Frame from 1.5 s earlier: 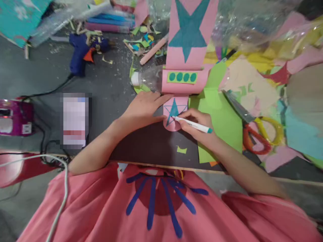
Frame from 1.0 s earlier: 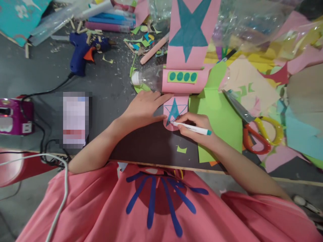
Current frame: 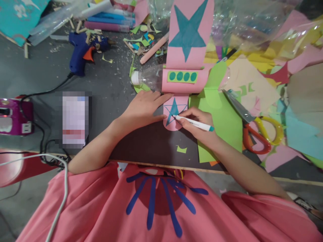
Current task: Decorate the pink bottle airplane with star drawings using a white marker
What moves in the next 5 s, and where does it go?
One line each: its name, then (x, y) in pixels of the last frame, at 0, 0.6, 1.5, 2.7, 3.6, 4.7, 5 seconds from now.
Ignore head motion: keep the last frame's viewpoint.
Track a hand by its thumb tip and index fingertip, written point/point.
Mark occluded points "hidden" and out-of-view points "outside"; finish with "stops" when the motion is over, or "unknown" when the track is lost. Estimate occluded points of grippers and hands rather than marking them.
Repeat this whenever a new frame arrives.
right hand: (176, 121)/(179, 122) (176, 126)/(177, 128) (175, 125)/(178, 127) (179, 121)/(181, 122) (177, 123)/(179, 126) (181, 121)/(181, 124) (181, 121)/(183, 125)

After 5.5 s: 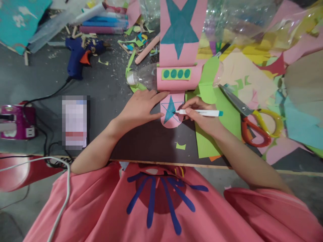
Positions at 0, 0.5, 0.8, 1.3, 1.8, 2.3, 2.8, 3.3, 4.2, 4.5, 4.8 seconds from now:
right hand: (180, 110)/(183, 114) (178, 113)/(181, 116) (178, 111)/(183, 117) (180, 110)/(184, 117) (180, 108)/(184, 115) (179, 110)/(186, 118) (179, 108)/(186, 117) (179, 110)/(188, 118) (179, 110)/(189, 118) (181, 108)/(187, 117) (182, 107)/(187, 116)

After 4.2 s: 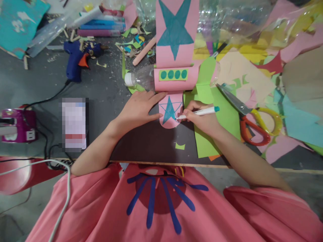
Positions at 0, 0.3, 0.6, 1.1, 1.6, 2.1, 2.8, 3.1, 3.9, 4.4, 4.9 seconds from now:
white marker with teal end: (198, 113) (197, 112) (198, 110) (198, 114) (199, 111) (198, 114) (200, 112) (200, 112) (188, 104) (181, 105) (181, 105)
right hand: (177, 111)/(188, 118) (179, 109)/(186, 117) (181, 107)/(186, 116) (182, 112)/(187, 119) (182, 107)/(189, 116) (182, 113)/(190, 119) (183, 110)/(189, 118) (182, 110)/(189, 117) (168, 104)/(173, 105) (165, 106)/(167, 108) (165, 107)/(167, 107)

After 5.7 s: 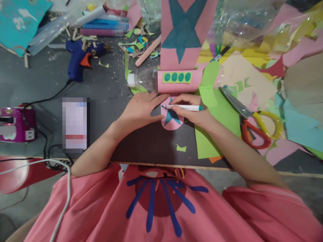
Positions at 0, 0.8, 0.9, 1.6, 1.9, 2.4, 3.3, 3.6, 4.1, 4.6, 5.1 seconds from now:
white marker with teal end: (183, 108) (185, 107) (185, 107) (186, 108) (187, 106) (188, 108) stops
right hand: (167, 108)/(169, 109) (169, 107)/(172, 109) (169, 108)/(172, 110) (169, 109)/(174, 110) (169, 107)/(175, 108) (171, 109)/(176, 111) (173, 104)/(177, 108) (173, 107)/(177, 109) (174, 105)/(178, 108) (172, 110)/(177, 113) (173, 108)/(178, 111)

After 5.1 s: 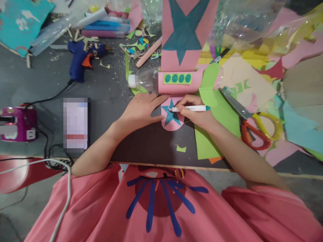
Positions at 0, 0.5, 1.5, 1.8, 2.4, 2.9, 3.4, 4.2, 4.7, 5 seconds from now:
white marker with teal end: (190, 108) (191, 106) (191, 108) (198, 106) stops
right hand: (173, 108)/(178, 112) (174, 104)/(181, 109) (173, 107)/(180, 111) (181, 100)/(179, 103) (177, 103)/(180, 107) (176, 107)/(182, 111) (178, 101)/(181, 106) (180, 100)/(183, 106) (177, 104)/(183, 110) (177, 106)/(184, 111)

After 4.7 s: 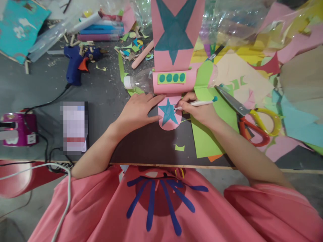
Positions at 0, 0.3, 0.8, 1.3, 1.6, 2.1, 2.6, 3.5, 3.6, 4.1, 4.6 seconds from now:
right hand: (173, 103)/(180, 109) (174, 105)/(181, 111) (175, 99)/(181, 107) (177, 101)/(183, 108) (176, 101)/(181, 109) (176, 100)/(182, 108) (177, 102)/(181, 108) (177, 101)/(183, 109) (176, 103)/(182, 109) (180, 100)/(183, 106) (182, 98)/(184, 107)

